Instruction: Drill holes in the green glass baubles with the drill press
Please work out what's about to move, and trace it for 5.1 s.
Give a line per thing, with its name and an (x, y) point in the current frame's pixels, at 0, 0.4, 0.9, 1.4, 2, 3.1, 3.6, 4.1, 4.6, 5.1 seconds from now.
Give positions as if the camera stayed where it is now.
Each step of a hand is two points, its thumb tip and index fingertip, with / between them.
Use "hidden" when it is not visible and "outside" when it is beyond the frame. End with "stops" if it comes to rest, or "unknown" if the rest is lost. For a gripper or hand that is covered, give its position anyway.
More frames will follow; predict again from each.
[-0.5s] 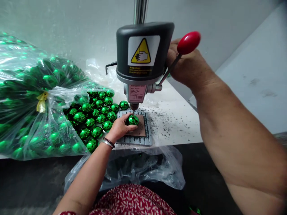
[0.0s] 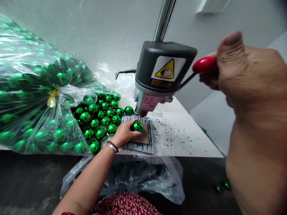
drill press feed lever with red knob: (201, 65) (199, 68) (198, 102) (193, 111) (191, 116) (199, 87) (201, 86) (202, 84) (202, 82) (202, 81)
shiny green bauble: (138, 127) (138, 127) (139, 127) (138, 127) (138, 127) (129, 170) hidden hidden hidden hidden
shiny green bauble: (112, 129) (112, 129) (112, 129) (112, 129) (112, 129) (112, 129) (106, 122) (127, 128) (130, 127) (132, 125)
left hand: (140, 133)/(138, 120) (140, 134)/(138, 120) (140, 134)/(137, 120) (141, 134)/(138, 120) (141, 134)/(138, 120) (129, 154)/(129, 139) (112, 133)/(116, 124) (129, 132)/(127, 121) (135, 129)/(131, 123) (138, 127)/(133, 121)

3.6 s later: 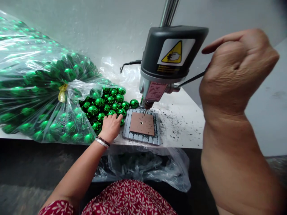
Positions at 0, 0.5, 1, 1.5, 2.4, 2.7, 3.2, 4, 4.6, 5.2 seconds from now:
drill press feed lever with red knob: (212, 70) (213, 68) (213, 66) (213, 65) (216, 78) (216, 96) (201, 103) (211, 73) (211, 72) (210, 71)
shiny green bauble: (112, 115) (133, 120) (136, 120) (138, 118) (143, 120) (144, 120) (143, 120) (141, 121) (126, 167) hidden
shiny green bauble: (103, 138) (103, 138) (103, 138) (103, 138) (103, 138) (103, 138) (103, 138) (103, 138) (107, 135) (113, 131)
left hand: (118, 125)/(122, 117) (134, 123)/(133, 114) (141, 121)/(137, 115) (144, 119)/(138, 114) (147, 125)/(142, 113) (148, 126)/(143, 113) (147, 126)/(143, 114) (146, 126)/(143, 117) (114, 141)/(113, 130) (113, 133)/(112, 122)
right hand: (233, 48)/(200, 51) (232, 45)/(201, 50) (227, 43)/(201, 50) (238, 38)/(203, 48) (228, 55)/(208, 76) (216, 81)/(199, 92) (203, 99)/(195, 102) (226, 51)/(204, 69) unknown

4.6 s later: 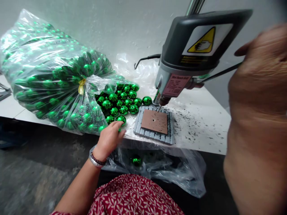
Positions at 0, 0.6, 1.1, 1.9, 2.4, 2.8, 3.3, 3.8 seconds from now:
drill press feed lever with red knob: (250, 62) (249, 61) (255, 58) (263, 55) (280, 62) (257, 90) (232, 104) (213, 112)
shiny green bauble: (120, 128) (126, 124) (143, 118) (156, 116) stops
left hand: (126, 134)/(125, 124) (126, 125)/(125, 116) (146, 118)/(142, 111) (158, 121)/(154, 110) (160, 123)/(156, 111) stops

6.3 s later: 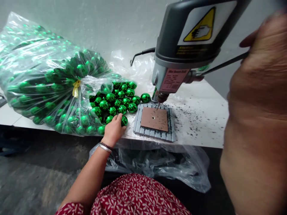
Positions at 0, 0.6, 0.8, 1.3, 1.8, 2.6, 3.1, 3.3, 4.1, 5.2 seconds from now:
drill press feed lever with red knob: (253, 53) (267, 45) (276, 40) outside outside (275, 74) (247, 95) (239, 101) (265, 37) (264, 38)
shiny green bauble: (122, 121) (141, 115) (147, 112) (150, 113) (155, 114) (156, 114) (156, 114) (156, 115) (150, 138) hidden
left hand: (125, 126)/(123, 115) (146, 117)/(142, 109) (151, 114)/(146, 105) (152, 118)/(150, 105) (157, 119)/(155, 107) (160, 120)/(157, 109) (159, 121)/(156, 109) (160, 121)/(156, 109) (151, 147)/(153, 130) (135, 119)/(134, 110)
right hand: outside/(250, 48) outside/(275, 37) outside/(285, 32) outside (284, 8)/outside (265, 57)/(244, 71) (233, 86)/(225, 92) (226, 93)/(220, 97) outside/(243, 36) (285, 1)/(245, 32)

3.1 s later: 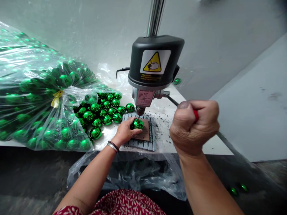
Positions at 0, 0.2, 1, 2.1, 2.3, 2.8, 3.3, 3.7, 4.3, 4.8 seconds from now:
drill press feed lever with red knob: (192, 114) (189, 118) (197, 73) (198, 73) (198, 73) (199, 72) (201, 71) (205, 68) (205, 68) (203, 75)
shiny green bauble: (138, 124) (138, 125) (130, 149) hidden hidden hidden hidden hidden hidden hidden
shiny green bauble: hidden hidden hidden (115, 128) (117, 128) (113, 129) (120, 124) (130, 122) (136, 124) (138, 123)
left hand: (141, 131)/(139, 119) (141, 131)/(138, 119) (131, 159)/(135, 140) (117, 130)/(118, 121) (118, 129)/(119, 122) (110, 136)/(115, 127) (121, 123)/(120, 118) (133, 121)/(130, 116) (140, 128)/(136, 118) (142, 129)/(139, 117)
right hand: (183, 106)/(179, 110) (180, 111)/(178, 114) (204, 52)/(186, 70) (203, 53)/(187, 67) (201, 53)/(187, 67) (207, 51)/(191, 67) (203, 50)/(194, 67) (202, 47)/(201, 67) (203, 47)/(208, 66) (201, 55)/(199, 74)

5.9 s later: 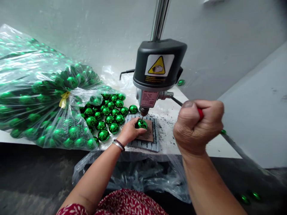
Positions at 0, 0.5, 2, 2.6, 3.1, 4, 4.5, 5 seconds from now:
drill press feed lever with red knob: (196, 113) (190, 120) (205, 85) (210, 83) (212, 83) (211, 84) (208, 91) (201, 106)
shiny green bauble: (142, 125) (142, 125) (128, 181) stops
shiny green bauble: (114, 128) (114, 128) (130, 125) (135, 123) (140, 125) stops
left hand: (145, 130)/(141, 118) (145, 130)/(141, 118) (128, 121)/(129, 119) (140, 128)/(134, 117) (143, 131)/(140, 118) stops
right hand: (187, 105)/(183, 108) (183, 110)/(181, 112) (203, 69)/(194, 83) (207, 69)/(199, 83) (208, 70)/(202, 84) (204, 71)/(197, 85) (201, 78)/(195, 90) (194, 98)/(187, 101)

